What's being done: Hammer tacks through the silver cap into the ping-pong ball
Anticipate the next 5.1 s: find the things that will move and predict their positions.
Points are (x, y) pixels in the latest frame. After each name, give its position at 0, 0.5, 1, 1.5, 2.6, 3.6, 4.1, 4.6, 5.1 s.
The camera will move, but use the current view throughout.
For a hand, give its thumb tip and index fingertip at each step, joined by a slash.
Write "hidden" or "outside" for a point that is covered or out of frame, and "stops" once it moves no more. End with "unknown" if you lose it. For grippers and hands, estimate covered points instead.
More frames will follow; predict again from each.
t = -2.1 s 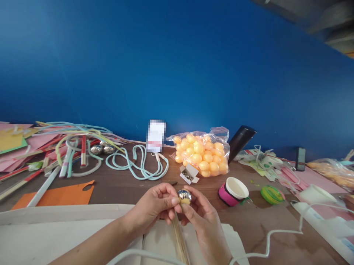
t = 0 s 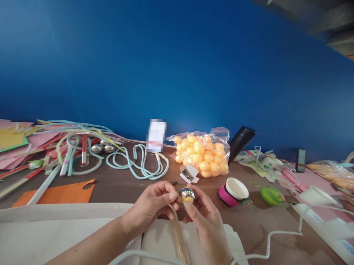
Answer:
left hand: (177, 193)/(175, 198) (179, 195)/(179, 197) (180, 195)/(179, 198) (178, 196)/(177, 199) (178, 197)/(177, 199) (181, 200)/(176, 199) stops
right hand: (189, 200)/(190, 186) (187, 199)/(188, 186) (185, 202)/(186, 187) (185, 202)/(186, 188) (185, 203)/(185, 189) (185, 205)/(186, 189) (185, 208)/(185, 190) stops

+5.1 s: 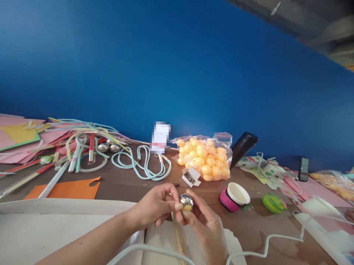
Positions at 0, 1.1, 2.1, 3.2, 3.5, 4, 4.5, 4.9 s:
left hand: (183, 203)/(176, 201) (181, 204)/(175, 202) (180, 191)/(185, 201) (182, 193)/(183, 203) (183, 195)/(182, 202) (183, 196)/(184, 200) (182, 194)/(183, 203) (183, 193)/(183, 203)
right hand: (187, 209)/(188, 192) (186, 210)/(187, 193) (187, 203)/(186, 187) stops

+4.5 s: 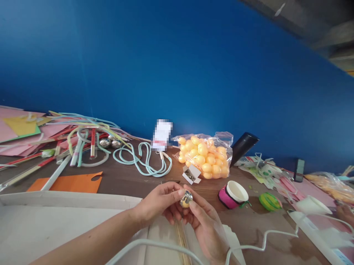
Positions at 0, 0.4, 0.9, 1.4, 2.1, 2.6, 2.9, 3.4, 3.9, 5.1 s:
silver-capped orange ping-pong ball: (186, 199) (186, 199) (192, 194) (192, 195) (192, 196) (190, 196) (189, 197) (189, 195) (186, 198) (164, 169)
small wooden-handled hammer: (180, 230) (180, 230) (180, 230) (180, 230) (180, 230) (180, 230) (180, 230) (180, 230) (180, 230) (187, 195)
left hand: (185, 190)/(185, 198) (185, 189)/(185, 198) (183, 198)/(186, 196) (182, 198)/(184, 197) (186, 195)/(183, 199) (186, 195)/(181, 196) (186, 195)/(181, 195) (181, 185)/(188, 192) (186, 192)/(195, 199) (163, 167)/(165, 162)
right hand: (191, 201)/(187, 187) (190, 200)/(186, 189) (192, 198)/(194, 189) (191, 201)/(197, 189) (191, 201)/(196, 189) (191, 201)/(193, 190) (191, 200)/(191, 190) (192, 198)/(190, 186) (193, 200)/(192, 184) (191, 207)/(191, 189)

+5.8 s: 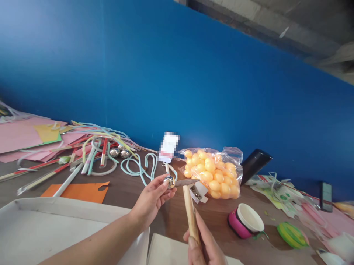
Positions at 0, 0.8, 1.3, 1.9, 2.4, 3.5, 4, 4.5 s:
small wooden-handled hammer: (191, 217) (203, 216) (197, 217) (191, 219) (195, 217) (194, 216) (195, 217) (189, 219)
right hand: (195, 234)/(197, 211) (202, 233)/(206, 210) unknown

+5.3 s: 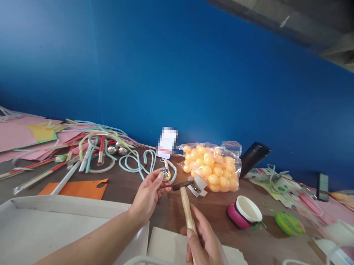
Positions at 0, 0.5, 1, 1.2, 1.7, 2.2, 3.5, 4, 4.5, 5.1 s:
silver-capped orange ping-pong ball: (165, 175) (166, 176) (176, 185) (190, 207) (198, 215) (206, 214) (191, 210) (193, 212) stops
small wooden-handled hammer: (189, 217) (185, 222) (179, 242) stops
left hand: (163, 175)/(165, 170) (164, 175)/(166, 170) (173, 183)/(177, 179) (187, 204)/(192, 197) (191, 197)/(191, 195) (201, 188)/(197, 181) (189, 209)/(184, 210) (188, 212)/(186, 215) stops
right hand: (191, 224)/(192, 206) (185, 230)/(187, 210) (190, 223)/(190, 209) (198, 221)/(201, 197) (200, 211)/(195, 204) (213, 209)/(205, 205) (200, 212)/(194, 198) (199, 213)/(193, 201) stops

